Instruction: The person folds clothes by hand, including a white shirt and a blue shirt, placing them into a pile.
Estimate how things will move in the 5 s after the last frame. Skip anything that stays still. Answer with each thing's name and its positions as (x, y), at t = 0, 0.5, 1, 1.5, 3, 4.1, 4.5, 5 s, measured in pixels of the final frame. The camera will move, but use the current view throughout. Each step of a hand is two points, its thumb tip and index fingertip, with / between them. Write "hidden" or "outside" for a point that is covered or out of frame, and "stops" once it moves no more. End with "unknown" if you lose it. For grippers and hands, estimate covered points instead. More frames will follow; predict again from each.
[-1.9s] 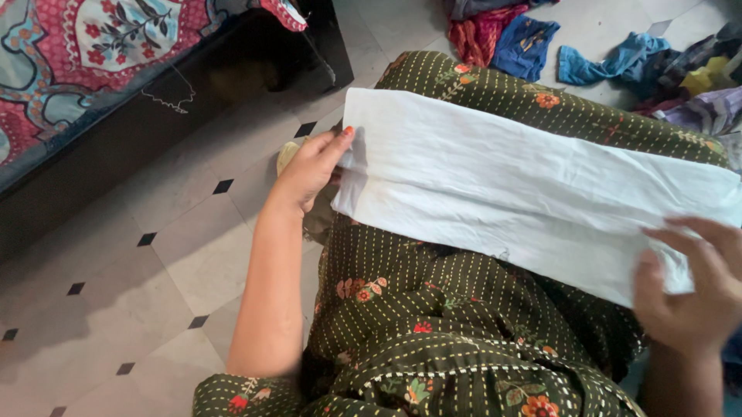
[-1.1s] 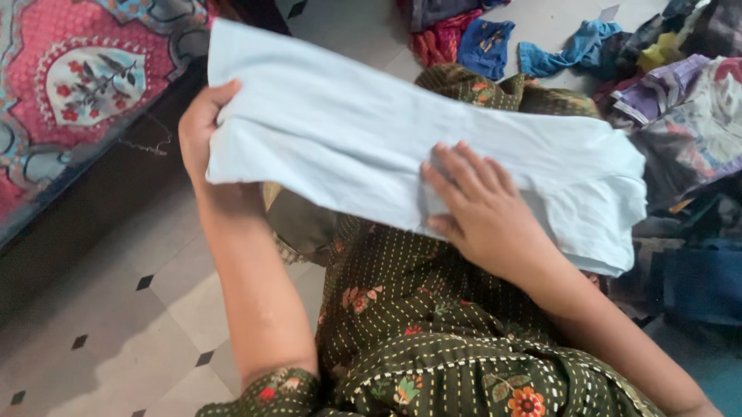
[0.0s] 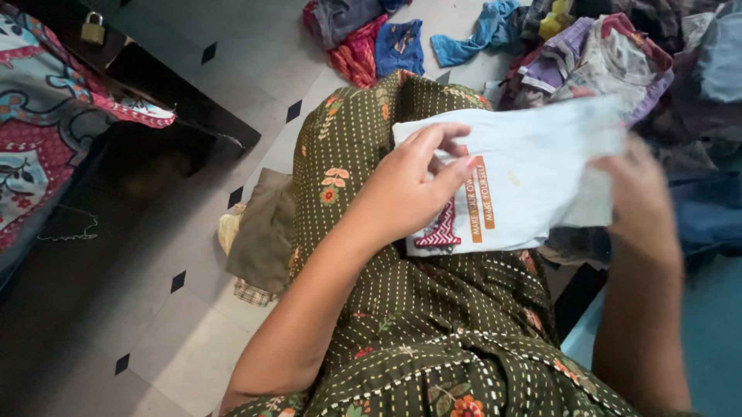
white printed T-shirt: (510, 176) (483, 178) (498, 119) (432, 177) (448, 170) (621, 77) stops
left hand: (471, 163)/(467, 127) (427, 155)/(409, 133) (323, 184)/(337, 184) (367, 181)/(374, 154) (377, 166)/(357, 85) (470, 29)/(471, 20) outside outside
right hand: (601, 157)/(591, 137) (561, 155)/(531, 152) (630, 112)/(654, 65) (508, 156)/(497, 134) (593, 182)/(600, 176) (598, 132)/(599, 125) (501, 8)/(499, 2) (406, 7)/(406, 11)

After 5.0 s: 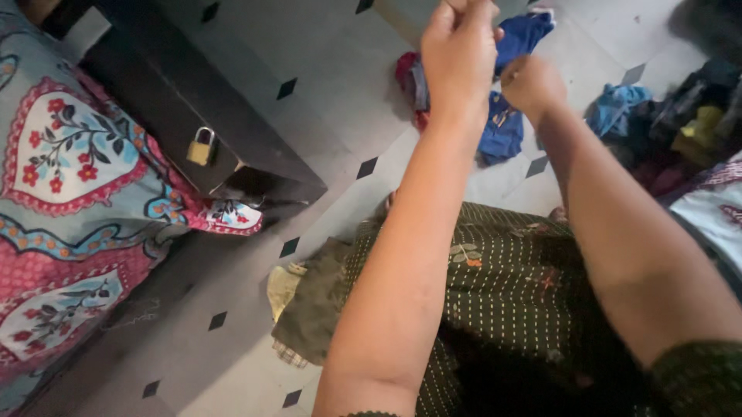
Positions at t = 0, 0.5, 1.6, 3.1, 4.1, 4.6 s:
dark blue printed shorts: (502, 130) (478, 115) hidden (550, 87) (546, 72) (576, 86)
left hand: outside/(490, 13) (562, 24)/(560, 28) (548, 37)/(532, 26) (563, 24)/outside (562, 32)/(549, 11) (520, 71)/(534, 37)
right hand: (507, 80)/(505, 82) (457, 156)/(464, 162) (522, 3)/(499, 21) (535, 92)/outside (551, 90)/(575, 12) (612, 54)/(612, 25)

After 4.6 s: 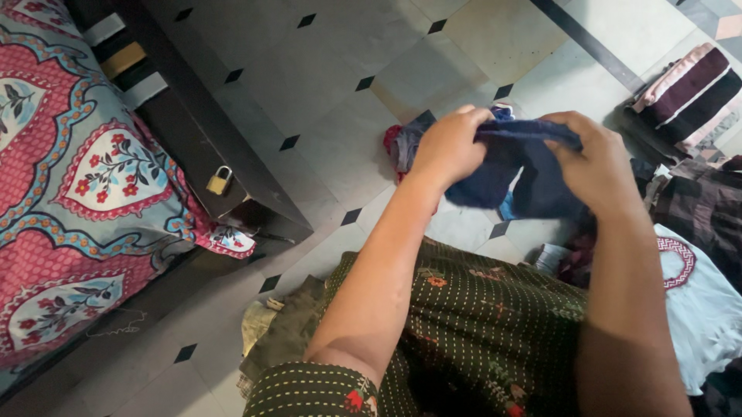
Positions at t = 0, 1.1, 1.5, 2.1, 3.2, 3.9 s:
dark blue printed shorts: (516, 162) (543, 151) (534, 161) (555, 154) (609, 190) hidden
left hand: (482, 147)/(493, 123) (491, 155)/(512, 133) (510, 154)/(515, 143) (498, 141)/(523, 132) (542, 179)/(546, 134) outside
right hand: (548, 141)/(547, 121) (571, 137)/(563, 126) (556, 146)/(562, 138) (565, 132)/(578, 117) (617, 127)/(643, 91) unknown

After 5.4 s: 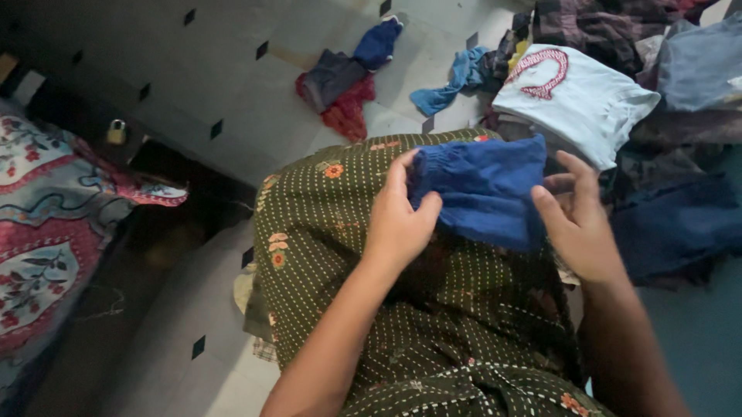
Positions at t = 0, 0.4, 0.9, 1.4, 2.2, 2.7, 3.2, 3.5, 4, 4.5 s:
dark blue printed shorts: (481, 191) (482, 182) (614, 77) (601, 79) (580, 103) stops
light blue shirt: (454, 81) (454, 81) (454, 81) (454, 81) (477, 97) (445, 92) (480, 83) (512, 93) (507, 89) (480, 78)
left hand: (438, 195)/(419, 154) (433, 185)/(395, 155) (551, 151)/(518, 105) (459, 57)/(444, 46) (396, 76)/(386, 72) (402, 76)/(403, 71) (412, 94)/(418, 88) (423, 99)/(430, 96) (448, 103)/(450, 97) (422, 43)/(422, 20)
right hand: (537, 195)/(558, 159) (520, 187)/(532, 148) (693, 71)/(683, 65) (568, 123)/(593, 102) (437, 137)/(441, 130) (458, 103)/(466, 114) (526, 69)/(523, 53) (556, 79)/(542, 77) (574, 66)/(554, 65) (524, 110)/(538, 72)

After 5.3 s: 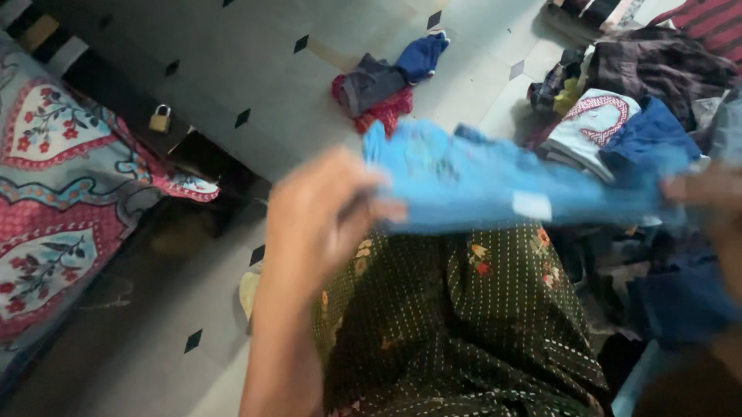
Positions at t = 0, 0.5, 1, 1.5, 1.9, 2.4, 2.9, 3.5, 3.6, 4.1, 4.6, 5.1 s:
light blue shirt: (499, 185) (485, 259) (459, 243) (456, 251) (460, 236) (467, 257) (464, 242) (460, 238) (460, 239) (464, 245) stops
left hand: (406, 209)/(382, 183) (347, 261)/(357, 233) (365, 259)/(328, 221) (369, 225)/(333, 199) (394, 209)/(368, 182) (382, 246)/(360, 234) (384, 204)/(357, 175) (372, 210)/(378, 185) (375, 211)/(363, 184) (390, 236)/(370, 186) (391, 235)/(358, 214) (376, 214)/(353, 198)
right hand: (675, 205)/(667, 187) (673, 197)/(666, 177) (568, 232)/(589, 196) (562, 207)/(601, 173) (523, 183)/(531, 170) (602, 200)/(611, 196) (553, 186)/(580, 157) (533, 189)/(539, 164) (530, 198)/(549, 169) (539, 224)/(549, 183) (550, 218)/(555, 188) (537, 215)/(541, 182)

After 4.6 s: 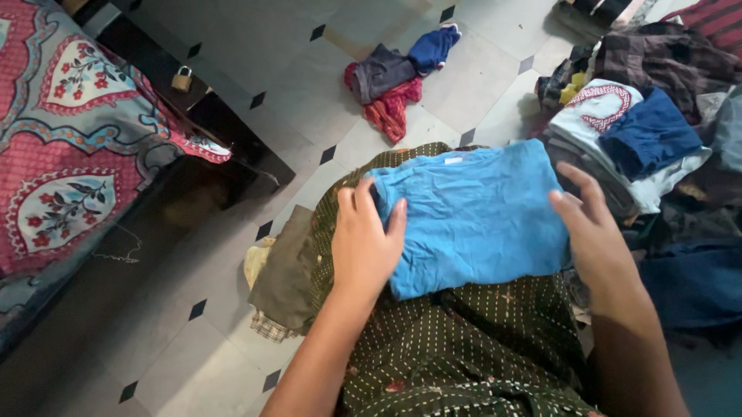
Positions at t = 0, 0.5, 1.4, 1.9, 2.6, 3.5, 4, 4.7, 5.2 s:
light blue shirt: (473, 220) (472, 220) (420, 224) (416, 227) (608, 206) (680, 279) (707, 289) hidden hidden
left hand: (404, 210)/(374, 190) (390, 190)/(369, 174) (399, 213)/(352, 174) (393, 203)/(340, 182) (561, 192)/(550, 126) (641, 201)/(660, 148) (520, 109)/(511, 67) (360, 54)/(357, 57) (347, 55)/(334, 54)
right hand: (556, 201)/(562, 175) (543, 200)/(548, 170) (417, 314)/(407, 262) (433, 256)/(442, 208) (599, 250)/(615, 213) (615, 264)/(662, 250) (641, 255)/(673, 245) (407, 95)/(410, 94) (407, 136)/(404, 127)

